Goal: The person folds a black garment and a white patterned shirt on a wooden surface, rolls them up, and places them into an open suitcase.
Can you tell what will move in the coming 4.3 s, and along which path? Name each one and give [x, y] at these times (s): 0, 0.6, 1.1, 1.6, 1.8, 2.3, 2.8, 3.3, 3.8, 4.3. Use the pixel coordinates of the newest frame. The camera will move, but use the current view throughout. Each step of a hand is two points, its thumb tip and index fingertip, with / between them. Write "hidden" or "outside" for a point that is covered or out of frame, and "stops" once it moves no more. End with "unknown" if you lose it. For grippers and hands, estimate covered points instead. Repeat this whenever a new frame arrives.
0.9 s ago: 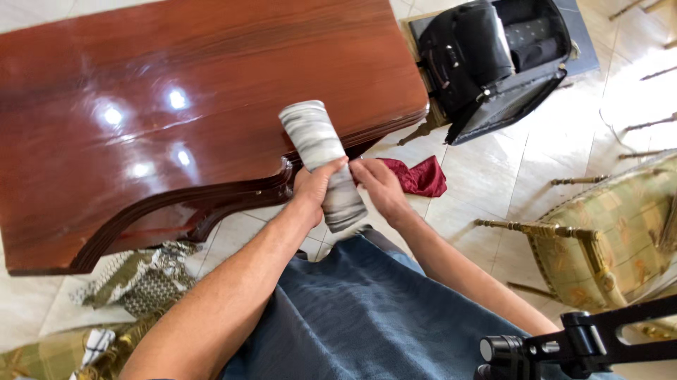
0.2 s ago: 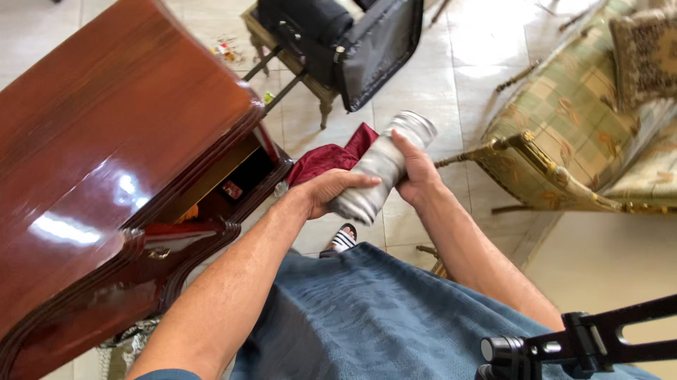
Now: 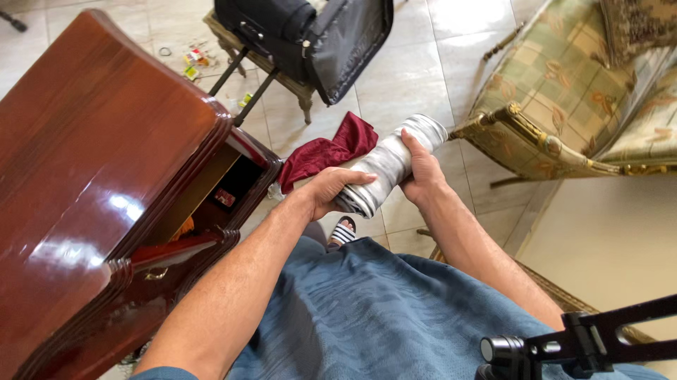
rolled white and grey patterned shirt: [390, 166] [424, 75] outside outside outside outside outside outside outside outside
left hand: [373, 176]/[374, 182] [394, 94]/[393, 107] outside outside outside outside outside outside outside outside
right hand: [406, 131]/[397, 137] [430, 60]/[418, 66] outside outside outside outside outside outside outside outside

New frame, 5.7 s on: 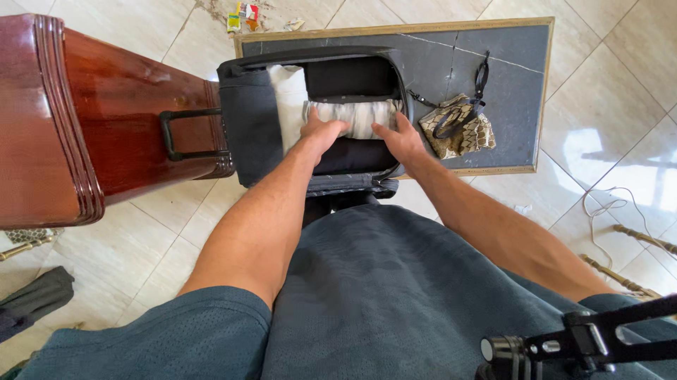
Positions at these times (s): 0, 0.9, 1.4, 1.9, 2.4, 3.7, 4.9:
rolled white and grey patterned shirt: [353, 117] [373, 127] [373, 127] [373, 127] [373, 127] hidden hidden
left hand: [345, 127]/[309, 107] [347, 138]/[351, 134] [302, 147]/[307, 142] [161, 178]/[172, 168] [42, 223]/[53, 208] outside outside
right hand: [374, 128]/[397, 115] [377, 133]/[371, 134] [349, 142]/[340, 141] [188, 145]/[186, 141] [5, 179]/[14, 178] outside outside

